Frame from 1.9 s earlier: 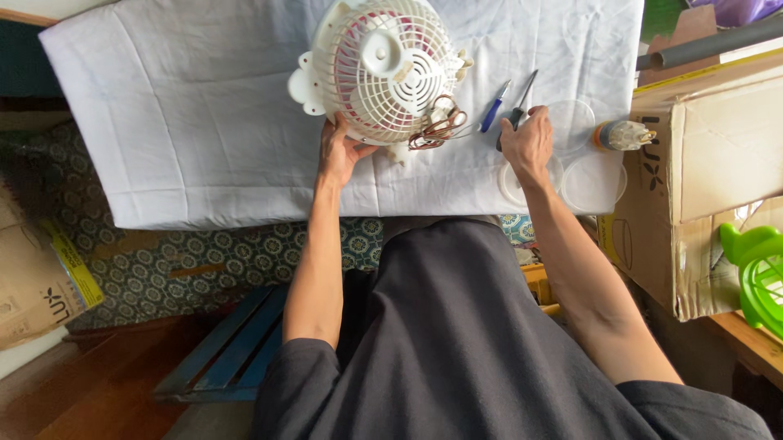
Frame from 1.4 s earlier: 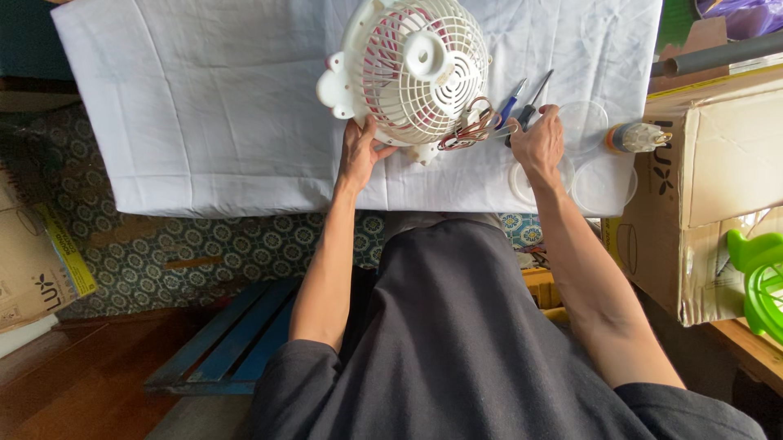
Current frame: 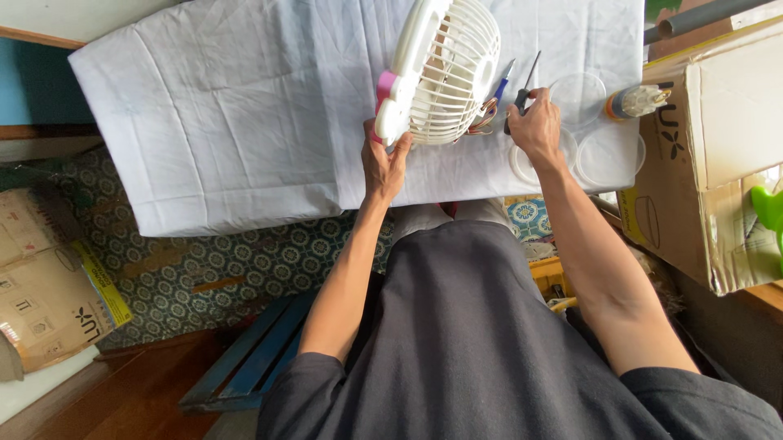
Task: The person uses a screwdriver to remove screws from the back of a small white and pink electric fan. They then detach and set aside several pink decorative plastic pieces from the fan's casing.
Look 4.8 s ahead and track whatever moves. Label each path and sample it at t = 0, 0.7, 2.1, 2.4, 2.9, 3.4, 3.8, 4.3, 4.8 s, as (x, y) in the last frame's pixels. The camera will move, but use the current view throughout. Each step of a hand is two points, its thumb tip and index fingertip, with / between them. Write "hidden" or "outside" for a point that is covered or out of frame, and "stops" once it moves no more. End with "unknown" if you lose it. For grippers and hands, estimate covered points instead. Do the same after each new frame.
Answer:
small white and pink electric fan: (442, 71) (457, 79) (457, 82) (457, 82) (459, 82) (468, 78) stops
black-handled screwdriver: (522, 95) (533, 99) (537, 91) (539, 92) (531, 97) (527, 106) stops
left hand: (408, 133)/(391, 117) (424, 142)/(399, 121) (431, 117)/(422, 80) (432, 119)/(423, 83) (432, 123)/(424, 83) (450, 90)/(446, 60) (466, 82)/(452, 51) (465, 85)/(447, 63) (465, 73)/(447, 56)
right hand: (511, 107)/(533, 96) (532, 108)/(527, 111) (540, 98)/(530, 103) (529, 98)/(541, 103) (517, 105)/(542, 98) (518, 58)/(532, 33) (484, 68)/(501, 38) (480, 64)/(499, 48) (483, 70)/(502, 48)

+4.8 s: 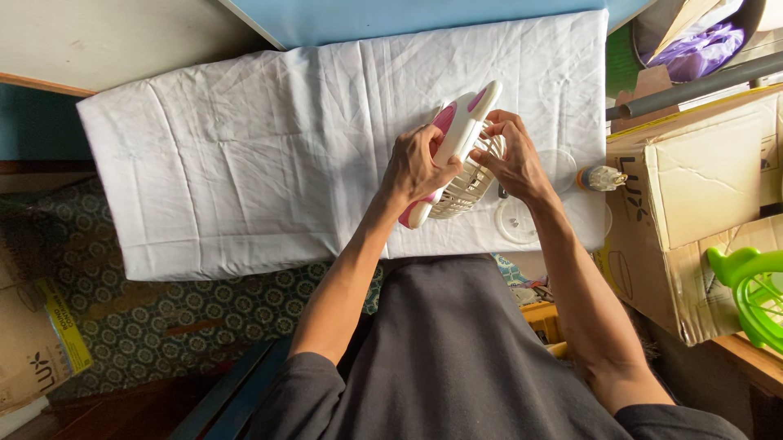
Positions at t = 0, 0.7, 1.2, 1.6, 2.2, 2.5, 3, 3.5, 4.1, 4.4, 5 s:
small white and pink electric fan: (459, 156) (457, 159) (459, 159) (458, 157) (455, 157) (457, 156) (453, 157) (455, 159) (454, 156) (441, 154) (399, 141)
left hand: (457, 159)/(442, 142) (481, 136)/(462, 104) (491, 106)/(496, 76) (490, 104)/(493, 77) (484, 98)/(489, 69) (467, 142)/(447, 107) (460, 141)/(445, 119) (458, 142)/(436, 124) (423, 210)/(412, 163) (404, 198)/(388, 159) (336, 165)/(325, 134)
right hand: (472, 154)/(488, 137) (471, 157)/(484, 138) (474, 155)/(489, 137) (473, 154)/(489, 136) (471, 152)/(486, 135) (472, 151)/(486, 132) (470, 153)/(484, 136) (469, 151)/(483, 135) (472, 145)/(477, 130) (501, 156)/(502, 144) (441, 173)/(461, 133)

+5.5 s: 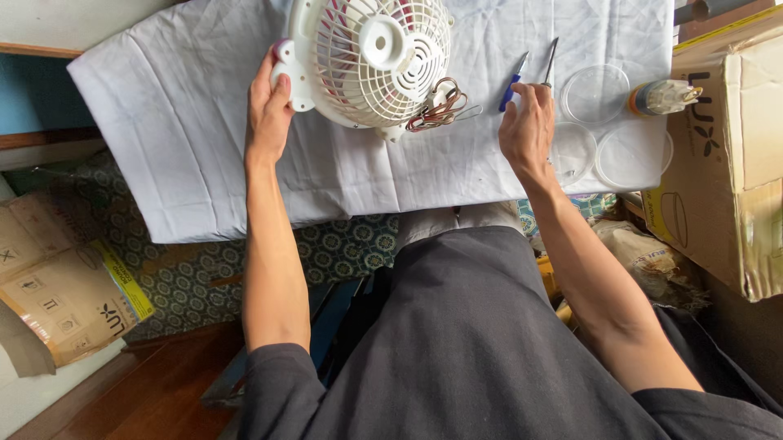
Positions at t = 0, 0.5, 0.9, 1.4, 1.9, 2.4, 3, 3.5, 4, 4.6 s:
small blue-handled screwdriver: (513, 83) (513, 83) (513, 83) (513, 83) (513, 83) (513, 83) (513, 83) (516, 74) (358, 115) (359, 121)
left hand: (285, 74)/(283, 42) (273, 67)/(277, 40) (269, 63)/(275, 39) (269, 57)/(277, 36) (280, 68)/(282, 43) (292, 80)/(289, 48) (295, 82)/(292, 49) (301, 90)/(295, 56) (303, 97)/(295, 61) (311, 108)/(302, 70)
right hand: (511, 105)/(515, 84) (513, 106)/(515, 91) (520, 102)/(518, 93) (523, 102)/(523, 93) (527, 97)/(538, 83) (521, 95)/(544, 78) (521, 90)/(537, 71) (511, 83)/(513, 68) (367, 129)/(361, 111) (364, 129)/(364, 115)

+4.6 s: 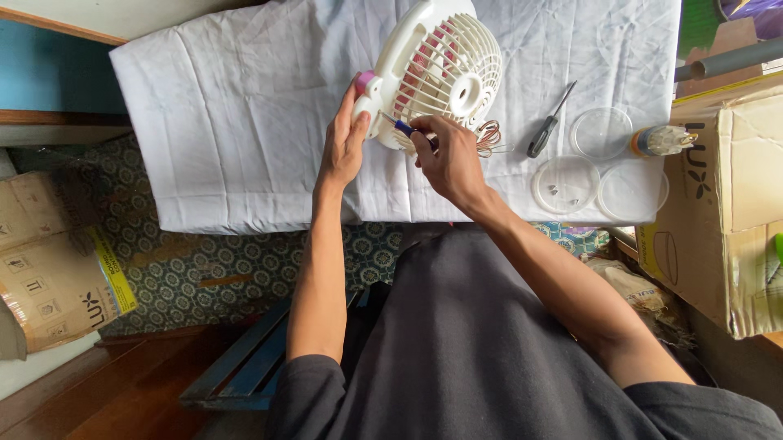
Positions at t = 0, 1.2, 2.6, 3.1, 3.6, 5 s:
small blue-handled screwdriver: (405, 128) (412, 133) (424, 134) (423, 134) (421, 136) (429, 140)
left hand: (364, 111)/(358, 77) (386, 120)/(371, 89) (394, 125)/(381, 88) (397, 127)/(378, 90) (397, 131)/(380, 96) (397, 134)/(380, 99)
right hand: (414, 134)/(412, 122) (415, 144)/(419, 131) (414, 134)/(427, 133) (422, 133)/(433, 147) (419, 140)/(425, 141) (418, 144)/(430, 147)

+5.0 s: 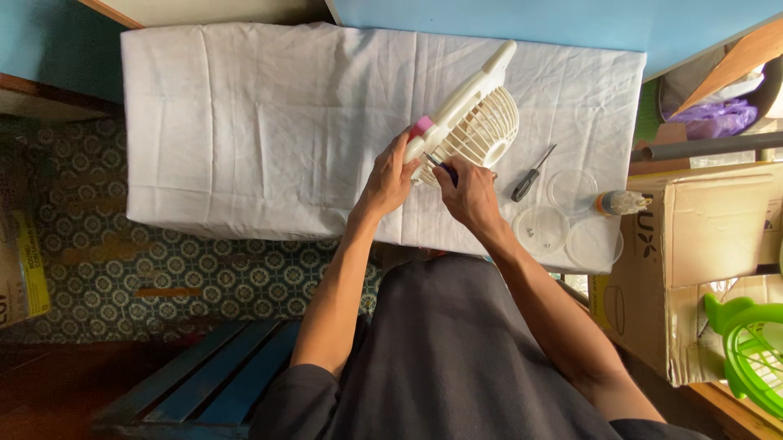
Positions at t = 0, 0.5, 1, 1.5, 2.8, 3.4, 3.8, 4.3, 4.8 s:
right hand: (438, 170)/(445, 175) (435, 166)/(442, 171) (441, 164)/(446, 176) (438, 165)/(443, 169) (441, 159)/(445, 168) (435, 156)/(439, 175) (437, 157)/(440, 169) (432, 161)/(439, 166) (434, 152)/(435, 167)

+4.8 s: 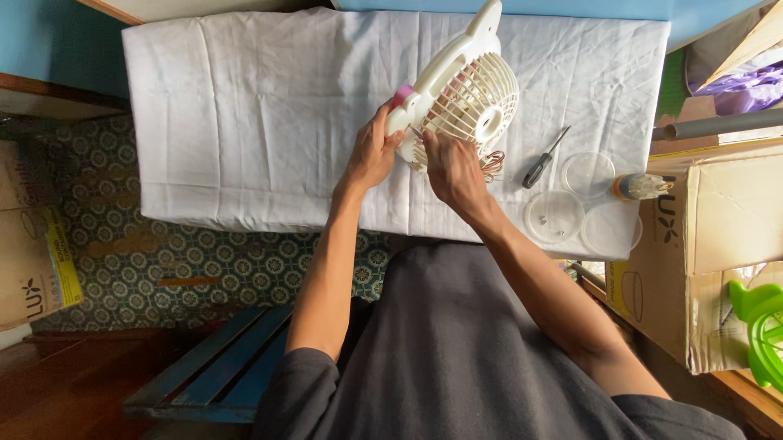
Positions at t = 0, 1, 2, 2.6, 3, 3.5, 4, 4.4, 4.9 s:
small white and pink electric fan: (460, 90) (452, 92) (450, 92) (456, 94) (466, 104) (481, 115) (487, 116) (493, 114) (499, 119)
small blue-handled screwdriver: (429, 143) (416, 131) (413, 129) (446, 134) (559, 144) (539, 147) (533, 149) stops
left hand: (402, 128)/(397, 96) (394, 124)/(387, 91) (391, 125)/(385, 92) (400, 127)/(394, 93) (413, 139)/(403, 102) (430, 155)/(422, 116) (441, 160)/(432, 119) (445, 159)/(437, 118) (451, 167)/(442, 119)
right hand: (425, 134)/(428, 151) (421, 128)/(424, 127) (409, 131)/(419, 117) (449, 140)/(447, 134) (557, 151)/(565, 138) (534, 150)/(548, 143) (530, 149)/(541, 146) (545, 147)/(549, 144) (517, 150)/(555, 123)

